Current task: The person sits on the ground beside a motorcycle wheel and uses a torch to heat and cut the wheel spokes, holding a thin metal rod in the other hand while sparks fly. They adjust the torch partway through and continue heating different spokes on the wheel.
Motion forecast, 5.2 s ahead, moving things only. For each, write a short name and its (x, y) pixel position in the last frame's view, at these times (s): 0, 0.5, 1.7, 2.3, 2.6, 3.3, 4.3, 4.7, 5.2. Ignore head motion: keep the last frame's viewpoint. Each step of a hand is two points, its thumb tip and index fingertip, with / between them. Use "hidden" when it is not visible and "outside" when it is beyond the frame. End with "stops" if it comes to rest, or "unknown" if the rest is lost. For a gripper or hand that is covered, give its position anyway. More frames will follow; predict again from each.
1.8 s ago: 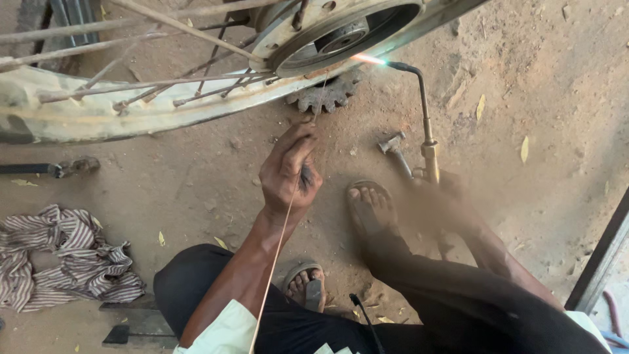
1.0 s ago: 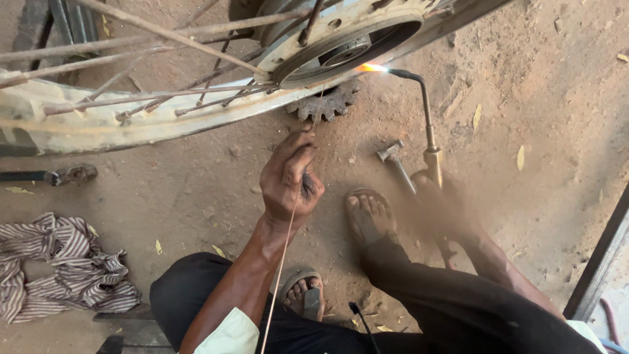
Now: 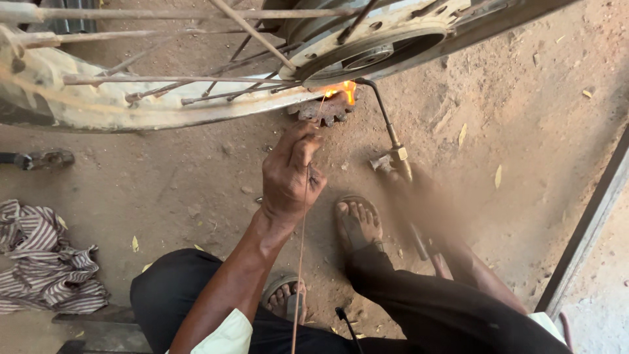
thin copper-colored filler rod: (304, 221) (307, 220) (313, 221) (320, 218) (321, 216) (320, 218) (324, 217) (286, 232) (271, 249)
left hand: (310, 156)/(315, 140) (315, 154)/(315, 140) (323, 158)/(318, 139) (316, 153)/(320, 135) (315, 155)/(318, 134) (314, 153)/(318, 135) (315, 154)/(318, 132) (315, 159)/(314, 140) (302, 158)/(302, 143)
right hand: (394, 173)/(397, 172) (397, 174)/(400, 177) (395, 173)/(399, 176) (396, 171)/(402, 174) (398, 171)/(405, 174) (395, 171)/(403, 175) (395, 169)/(399, 175) (400, 185)/(398, 180) (399, 183)/(403, 183)

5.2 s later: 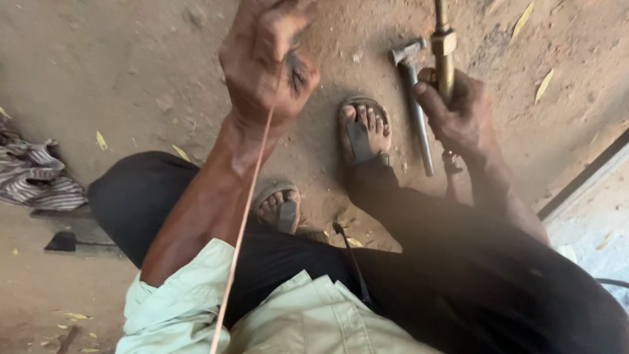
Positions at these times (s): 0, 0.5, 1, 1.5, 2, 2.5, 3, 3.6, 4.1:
brass gas welding torch: (443, 43) (406, 45) (409, 45) stops
thin copper-colored filler rod: (258, 162) (288, 131) (307, 132) (303, 134) (299, 136) (306, 136) (315, 134) stops
left hand: (301, 42)/(302, 17) (300, 39)/(304, 16) (326, 31)/(311, 12) (318, 35)/(311, 14) (311, 20)/(311, 6) (313, 31)/(310, 7) (311, 27)/(316, 1) (313, 24)/outside (313, 23)/(310, 1)
right hand: (420, 88)/(423, 89) (399, 77)/(403, 66) (400, 77)/(407, 76) (402, 73)/(408, 71) (401, 76)/(407, 73) (402, 75)/(404, 72) (403, 73)/(410, 77) (400, 72)/(404, 70) (401, 72)/(408, 71)

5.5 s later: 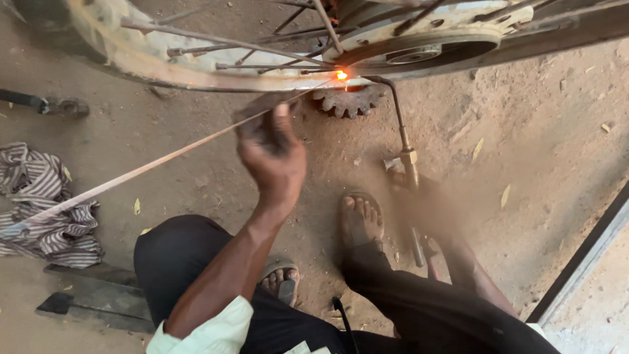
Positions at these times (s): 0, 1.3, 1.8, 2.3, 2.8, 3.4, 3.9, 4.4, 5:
brass gas welding torch: (409, 157) (401, 151) (399, 151) stops
thin copper-colored filler rod: (192, 148) (194, 156) (193, 156) (196, 154) (193, 155) (192, 157) (194, 155) (196, 155) (203, 156)
left hand: (285, 109)/(274, 99) (269, 116)/(260, 112) (268, 116)/(259, 112) (269, 116)/(260, 112) (268, 116)/(257, 112) (268, 117)/(259, 113) (269, 116)/(261, 112) (269, 116)/(262, 113) (273, 116)/(266, 112)
right hand: (395, 185)/(392, 172) (392, 171)/(393, 170) (393, 171)/(394, 168) (394, 173)/(394, 163) (391, 172)/(391, 165) (392, 176)/(394, 167) (391, 177)/(391, 165) (391, 178)/(391, 171) (391, 185)/(397, 174)

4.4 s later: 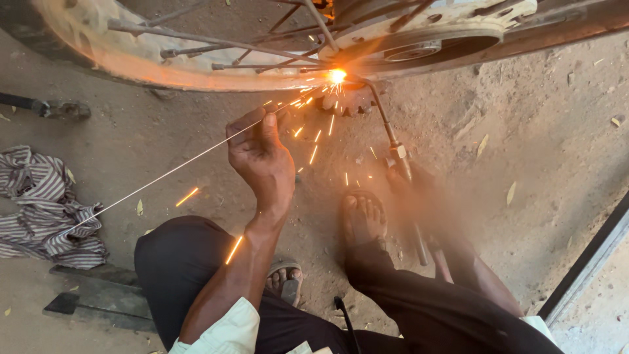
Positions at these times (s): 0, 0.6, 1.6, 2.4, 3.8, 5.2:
thin copper-colored filler rod: (197, 156) (204, 157) (204, 164) (207, 161) (210, 160) (211, 158)

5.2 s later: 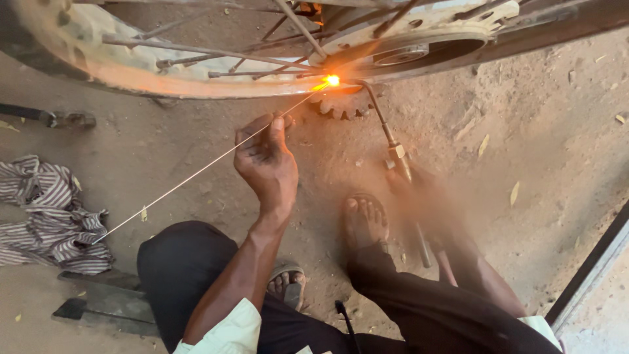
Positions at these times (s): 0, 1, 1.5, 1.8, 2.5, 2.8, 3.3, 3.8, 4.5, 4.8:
brass gas welding torch: (396, 151) (394, 152) (394, 151) (394, 150) (393, 151) (393, 151) (393, 178) (365, 194) (423, 167) (413, 162)
thin copper-colored filler rod: (212, 163) (212, 163) (213, 164) (212, 165) (214, 166) (214, 166) (265, 224) (344, 274) (248, 111) (228, 126)
left hand: (277, 122)/(271, 118) (278, 120)/(272, 119) (279, 121)/(272, 120) (279, 121)/(272, 121) (280, 121)/(273, 122) (278, 120)/(272, 119) (309, 169)/(309, 163) (381, 196)/(370, 192) (296, 128)/(291, 116) (297, 105)/(277, 99)
right hand: (394, 178)/(394, 166) (390, 175)/(389, 168) (391, 177)/(389, 166) (391, 176)/(387, 165) (390, 176)/(390, 166) (387, 176)/(388, 164) (378, 211)/(380, 196) (367, 228)/(377, 208) (404, 200)/(410, 191) (405, 179)/(412, 174)

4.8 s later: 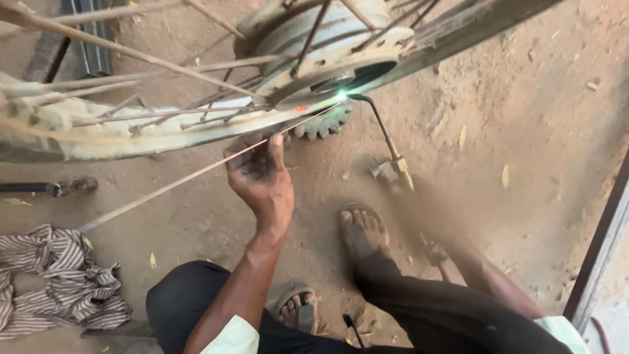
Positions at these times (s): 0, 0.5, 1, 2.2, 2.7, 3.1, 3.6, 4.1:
brass gas welding torch: (400, 165) (409, 160) stops
thin copper-colored filler rod: (214, 165) (240, 175) (242, 175) (246, 170) stops
left hand: (275, 134)/(255, 132) (284, 142)/(276, 142) (287, 141)/(277, 139) (286, 141)/(279, 139) (285, 136)/(275, 135) (286, 133)/(275, 130) stops
right hand: (395, 183)/(402, 177) (409, 180)/(410, 186) (410, 182)/(409, 184) (410, 186)/(409, 184) (410, 185)/(409, 184) (411, 187)/(409, 182) (416, 188)/(408, 178) (413, 194)/(407, 180)

